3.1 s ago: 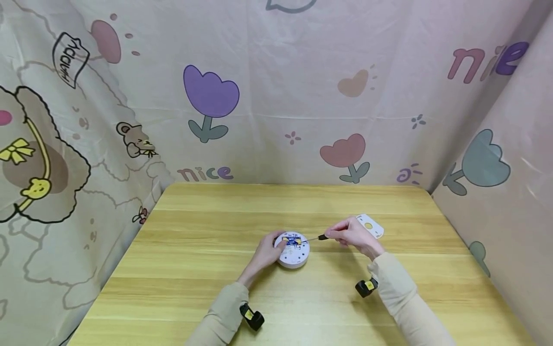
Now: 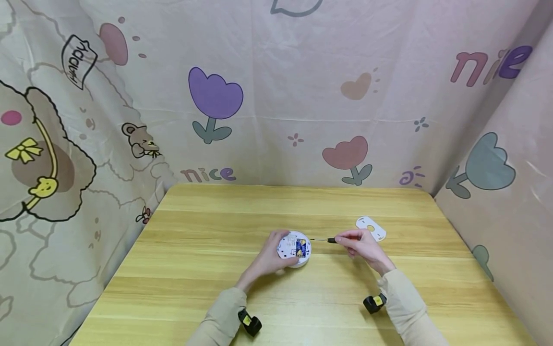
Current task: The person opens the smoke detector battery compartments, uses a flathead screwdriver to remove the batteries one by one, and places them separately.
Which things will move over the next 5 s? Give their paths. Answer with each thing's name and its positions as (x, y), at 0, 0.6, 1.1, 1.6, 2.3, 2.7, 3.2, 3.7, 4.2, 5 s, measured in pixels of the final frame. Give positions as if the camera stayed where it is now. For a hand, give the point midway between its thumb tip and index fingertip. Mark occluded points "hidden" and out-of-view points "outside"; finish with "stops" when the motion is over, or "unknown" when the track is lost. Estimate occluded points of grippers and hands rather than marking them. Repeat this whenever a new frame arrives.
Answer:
black and orange screwdriver: (335, 240) (336, 241) (335, 240) (335, 242) (334, 242) (331, 242) (324, 241) (318, 241) (319, 239) (328, 239)
right hand: (332, 242) (332, 242) (331, 242) (331, 244) (329, 244) (326, 244) (318, 243) (312, 243) (313, 241) (323, 241)

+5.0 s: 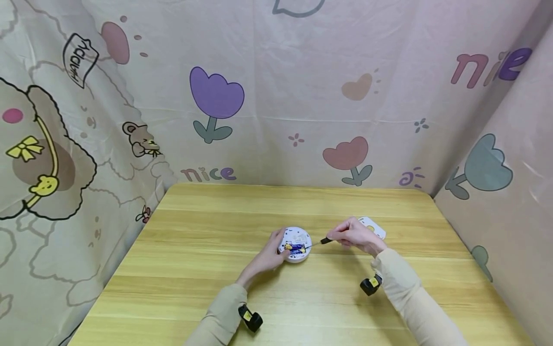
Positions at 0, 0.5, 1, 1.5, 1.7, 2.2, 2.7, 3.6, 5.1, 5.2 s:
black and orange screwdriver: (328, 239) (320, 240) (328, 239) (332, 240) (332, 240) (334, 241) (333, 239) (341, 237) (336, 241) (336, 241)
right hand: (324, 241) (313, 242) (323, 241) (327, 241) (327, 241) (330, 241) (329, 241) (339, 241) (336, 249) (336, 249)

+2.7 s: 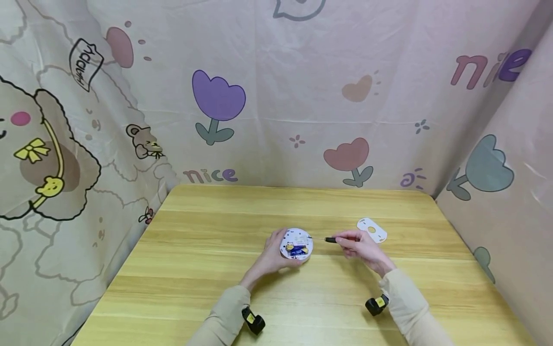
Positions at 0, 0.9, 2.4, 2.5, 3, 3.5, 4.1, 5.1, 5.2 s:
right hand: (329, 241) (340, 241) (337, 249) (337, 250) (335, 250) (329, 242) (303, 254) stops

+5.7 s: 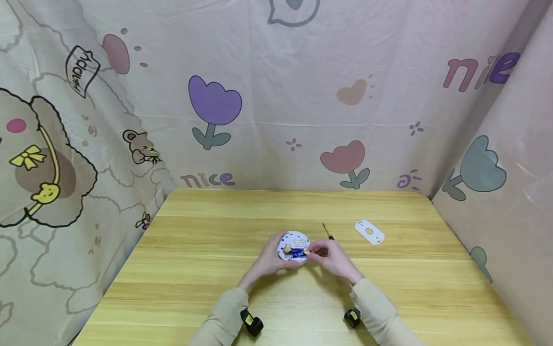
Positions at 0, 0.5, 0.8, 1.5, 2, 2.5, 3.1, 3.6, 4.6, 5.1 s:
blue and yellow battery: (300, 254) (302, 253) (303, 252) (309, 244) (315, 237) (323, 230) (333, 227) (338, 229) stops
right hand: (302, 258) (305, 257) (305, 256) (312, 248) (318, 242) (325, 236) (334, 234) (339, 233) (341, 240) (340, 241)

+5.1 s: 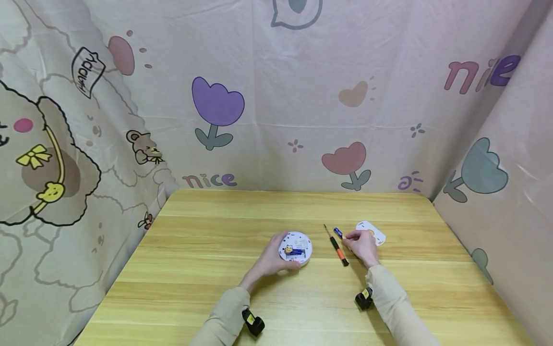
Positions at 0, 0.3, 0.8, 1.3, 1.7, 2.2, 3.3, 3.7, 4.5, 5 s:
blue and yellow battery: (295, 251) (295, 251) (295, 251) (295, 251) (295, 251) (294, 250) (295, 250) (298, 246) (317, 238) (335, 233)
right hand: (341, 242) (341, 242) (332, 239) (310, 251) (301, 253) (293, 255) (288, 256) (291, 252) (311, 242) (329, 236)

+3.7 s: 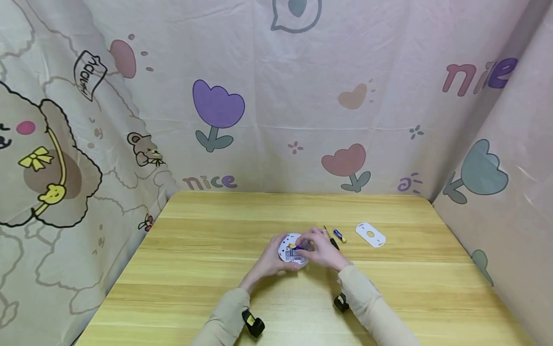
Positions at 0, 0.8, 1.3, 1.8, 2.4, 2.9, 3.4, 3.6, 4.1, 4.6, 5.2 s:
blue and yellow battery: (298, 247) (317, 239) (335, 235) (347, 231) (350, 232) (347, 233) stops
right hand: (291, 254) (311, 244) (329, 238) (342, 234) stops

